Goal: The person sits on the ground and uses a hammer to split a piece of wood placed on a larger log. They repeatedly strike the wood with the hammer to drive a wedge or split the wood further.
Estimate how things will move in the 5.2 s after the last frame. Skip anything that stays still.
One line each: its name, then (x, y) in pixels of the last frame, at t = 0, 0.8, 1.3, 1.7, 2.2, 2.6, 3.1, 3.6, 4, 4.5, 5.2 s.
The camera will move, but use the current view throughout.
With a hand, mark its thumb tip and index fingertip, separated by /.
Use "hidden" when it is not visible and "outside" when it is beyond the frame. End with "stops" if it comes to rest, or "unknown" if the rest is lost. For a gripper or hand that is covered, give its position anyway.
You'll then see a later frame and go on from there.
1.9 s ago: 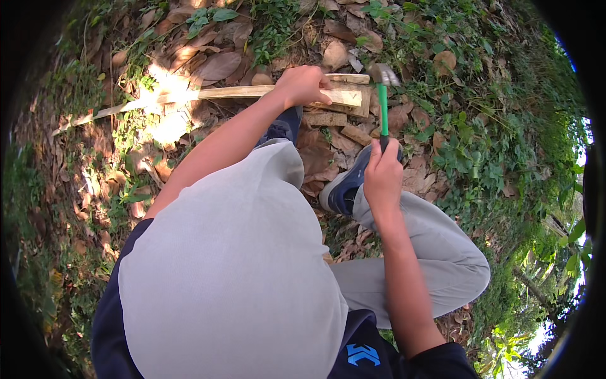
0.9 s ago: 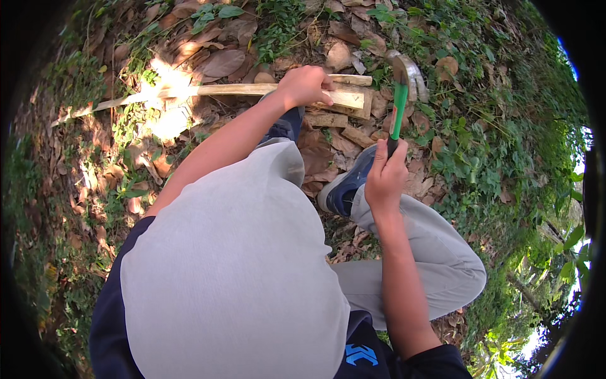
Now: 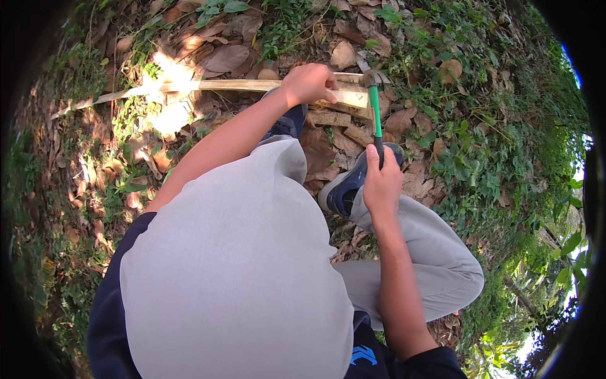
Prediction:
claw hammer with green and black handle: (376, 114) (417, 89) (373, 121) (371, 122) (371, 123) (385, 111) (372, 123) (377, 129) (399, 110) (381, 113) (397, 110)
right hand: (374, 147)/(374, 154) (399, 126)/(395, 136) (370, 149)/(375, 160) (366, 151)/(371, 161) (369, 155)/(377, 162) (378, 142)/(380, 154) (367, 151)/(372, 159) (369, 158)/(371, 169) (384, 141)/(385, 152) (379, 142)/(380, 154) (387, 142)/(384, 155)

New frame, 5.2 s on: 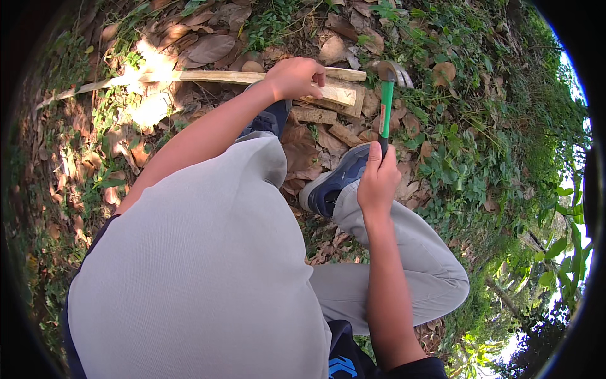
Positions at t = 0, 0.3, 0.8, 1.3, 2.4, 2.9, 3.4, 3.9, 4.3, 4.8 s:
claw hammer with green and black handle: (385, 109) (375, 117) (363, 122) (390, 118) (357, 117) (377, 119) (365, 119) (373, 121) (376, 118) (363, 125)
right hand: (373, 142)/(370, 155) (367, 147)/(365, 159) (364, 150)/(364, 162) (374, 148)/(369, 158) (357, 149)/(360, 160) (367, 149)/(365, 163) (362, 151)/(362, 162) (364, 152)/(364, 164) (365, 148)/(363, 160) (357, 154)/(358, 166)

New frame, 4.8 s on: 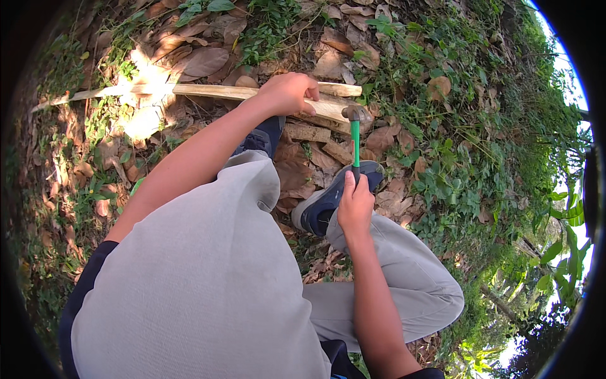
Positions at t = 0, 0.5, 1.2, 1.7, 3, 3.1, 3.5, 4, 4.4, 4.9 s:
claw hammer with green and black handle: (356, 142) (370, 136) (375, 133) (369, 128) (371, 116) (391, 107) (364, 127) (361, 128) (363, 135) (361, 135)
right hand: (350, 172)/(351, 184) (357, 166)/(358, 178) (360, 165)/(360, 176) (372, 158)/(371, 168) (376, 153)/(384, 149) (385, 145)/(394, 138) (366, 160)/(370, 163) (361, 156)/(366, 162) (364, 159)/(368, 171) (362, 161)/(367, 164)

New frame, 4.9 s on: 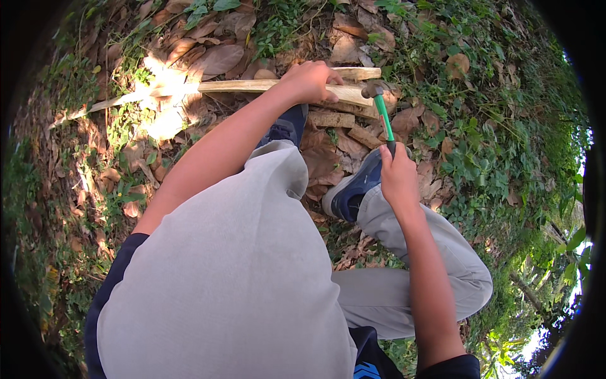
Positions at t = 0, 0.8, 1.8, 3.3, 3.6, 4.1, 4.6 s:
claw hammer with green and black handle: (384, 117) (404, 93) (401, 90) (407, 85) (379, 122) (379, 119) (400, 103)
right hand: (387, 144)/(393, 147) (396, 129)/(401, 134) (396, 126)/(401, 134) (398, 121)/(403, 128) (375, 150)/(384, 160) (376, 147)/(383, 154) (388, 132)/(392, 143)

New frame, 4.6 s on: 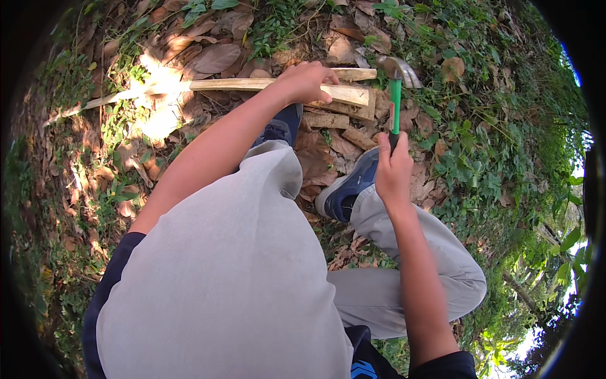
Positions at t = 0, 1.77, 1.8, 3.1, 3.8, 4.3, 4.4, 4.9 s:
claw hammer with green and black handle: (395, 105) (385, 104) (391, 96) (390, 102) (386, 110) (378, 112) (391, 94) (391, 99)
right hand: (383, 134)/(386, 145) (393, 128)/(390, 141) (398, 123)/(394, 137) (393, 128)/(387, 141) (395, 133)/(382, 153) (387, 135)/(380, 154) (403, 122)/(388, 143) (398, 124)/(385, 147)

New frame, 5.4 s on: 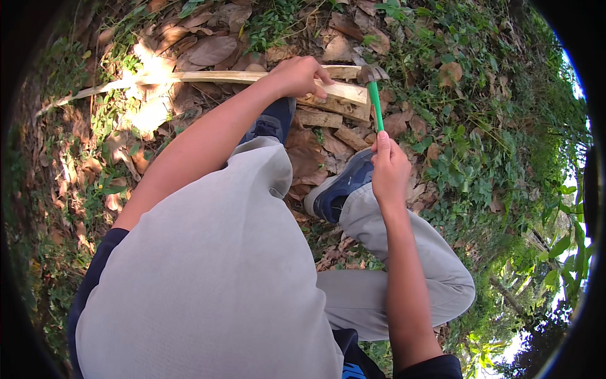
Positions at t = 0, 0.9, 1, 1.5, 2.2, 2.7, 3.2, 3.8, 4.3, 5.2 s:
claw hammer with green and black handle: (377, 107) (382, 113) (389, 107) (383, 108) (411, 84) (406, 89) (378, 121) (364, 119) (361, 118) (373, 100)
long pale split piece of wood: (221, 77) (222, 75) (220, 76) (220, 76) (217, 76) (219, 76) (220, 78) (208, 82) stops
left hand: (322, 97)/(330, 82) (324, 97)/(331, 82) (323, 97)/(331, 82) (322, 97)/(330, 83) (322, 98)/(330, 82) (325, 97)/(329, 82) (320, 97)/(321, 81) (318, 101)/(313, 82) stops
right hand: (385, 132)/(376, 154) (385, 132)/(379, 151) (396, 130)/(383, 151) (390, 133)/(380, 151) (413, 118)/(398, 133) (410, 122)/(390, 139) (383, 138)/(370, 155) (370, 138)/(361, 157) (371, 138)/(367, 156) (375, 132)/(365, 144)

